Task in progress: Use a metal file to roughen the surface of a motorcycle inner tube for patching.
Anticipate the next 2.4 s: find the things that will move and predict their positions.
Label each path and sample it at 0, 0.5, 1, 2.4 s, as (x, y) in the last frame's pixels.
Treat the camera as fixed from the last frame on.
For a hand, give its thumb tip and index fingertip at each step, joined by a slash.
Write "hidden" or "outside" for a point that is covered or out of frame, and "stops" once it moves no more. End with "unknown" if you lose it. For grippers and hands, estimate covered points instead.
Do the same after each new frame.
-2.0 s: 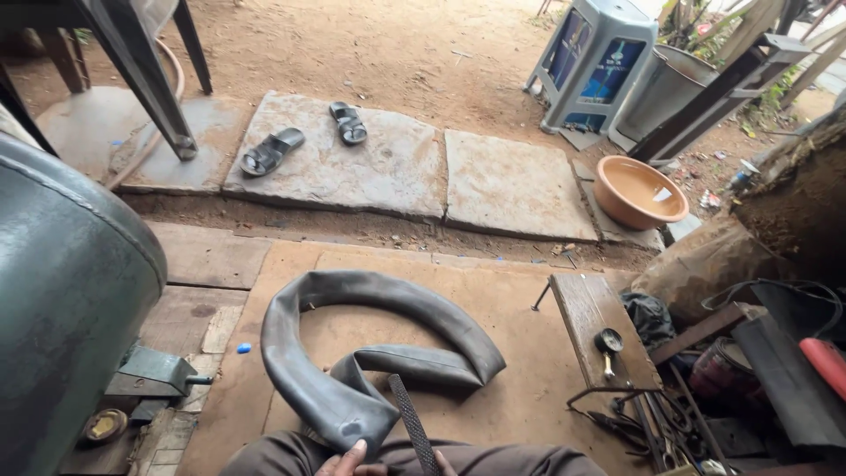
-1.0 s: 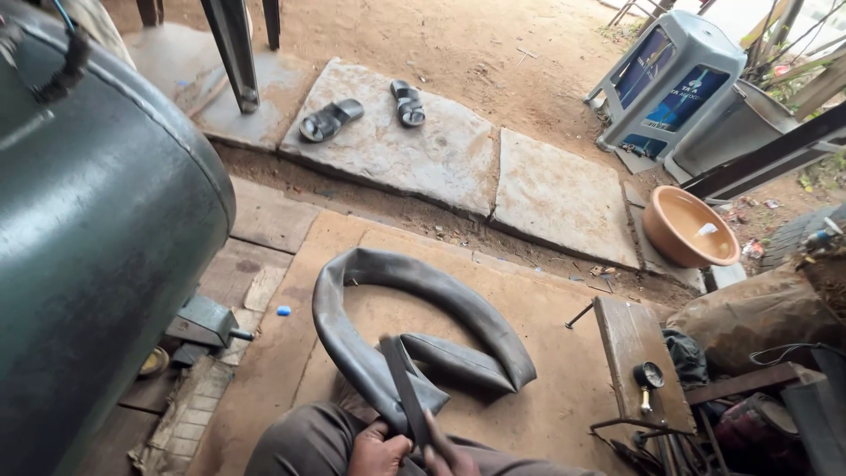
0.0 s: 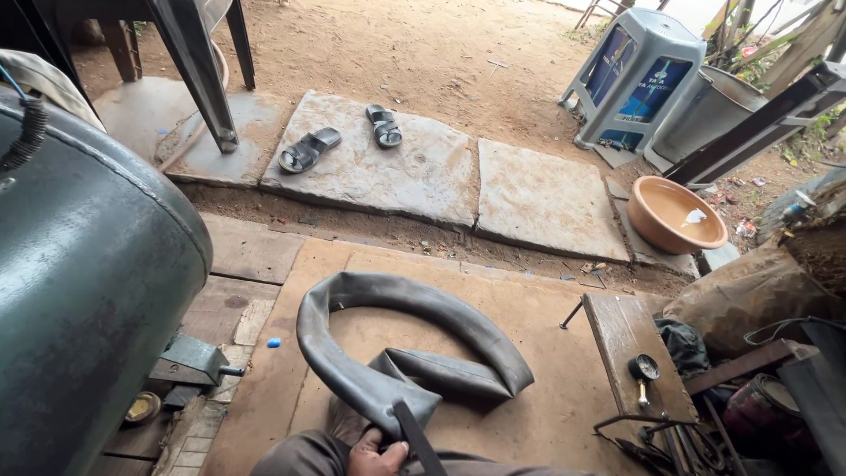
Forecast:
metal file: (406, 404) (410, 402) (399, 385) (442, 373)

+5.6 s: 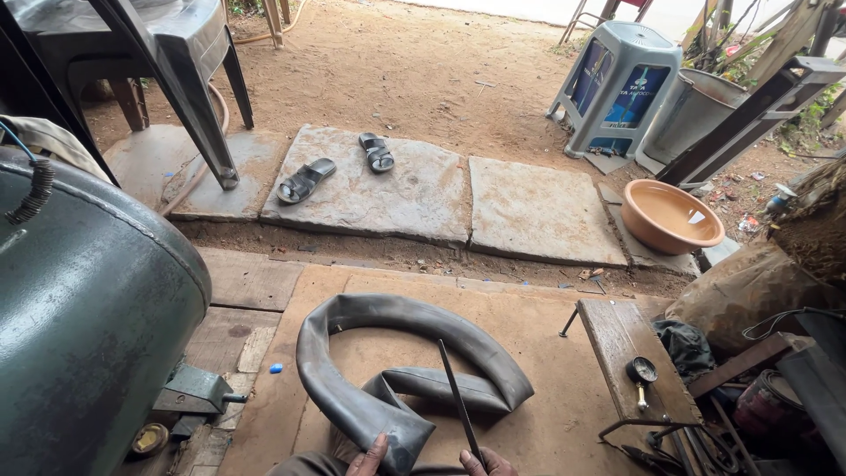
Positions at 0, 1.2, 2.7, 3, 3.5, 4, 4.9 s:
left hand: (381, 438)/(395, 433) (384, 443)/(396, 436) (383, 456)/(392, 432) (383, 440)/(395, 430) (386, 451)/(394, 432) (382, 455)/(392, 432) (381, 441)/(395, 432)

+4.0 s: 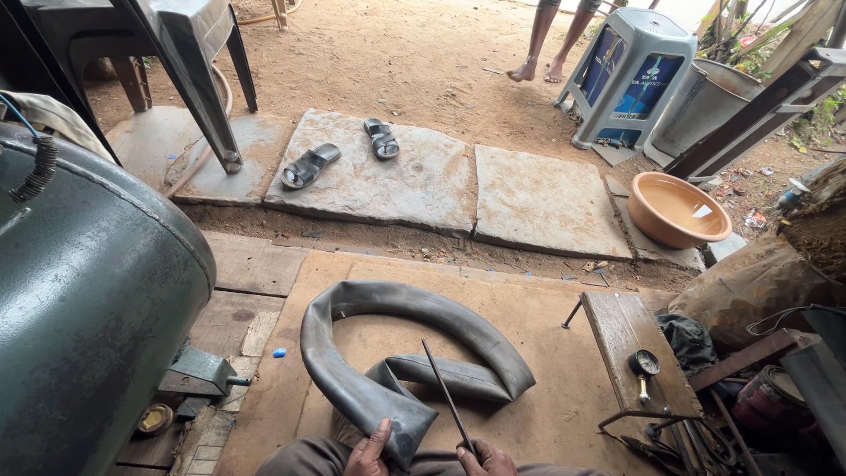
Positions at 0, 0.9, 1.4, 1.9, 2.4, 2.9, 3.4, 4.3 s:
left hand: (380, 439)/(391, 417) (380, 426)/(393, 417) (383, 431)/(393, 415) (382, 437)/(393, 418) (382, 433)/(393, 417) (382, 432)/(392, 417) (383, 423)/(395, 415) (381, 420)/(393, 414)

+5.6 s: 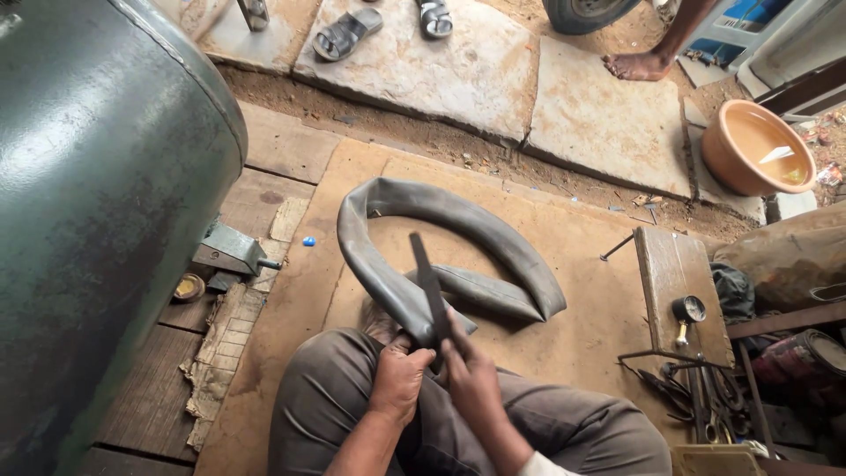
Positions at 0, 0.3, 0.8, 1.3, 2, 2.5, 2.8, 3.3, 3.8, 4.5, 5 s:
metal file: (431, 291) (457, 380) (449, 337) (435, 304) (448, 330) (448, 295) (451, 372) (465, 375) (455, 328) (461, 372) (456, 322)
right hand: (447, 349)/(452, 315) (487, 440)/(482, 405) (480, 410)/(476, 374) (453, 361)/(456, 328) (471, 385)/(472, 350) (464, 353)/(469, 318) (474, 430)/(472, 391) (488, 439)/(486, 402) (481, 394)/(481, 358) (485, 434)/(482, 398) (476, 377)/(479, 339)

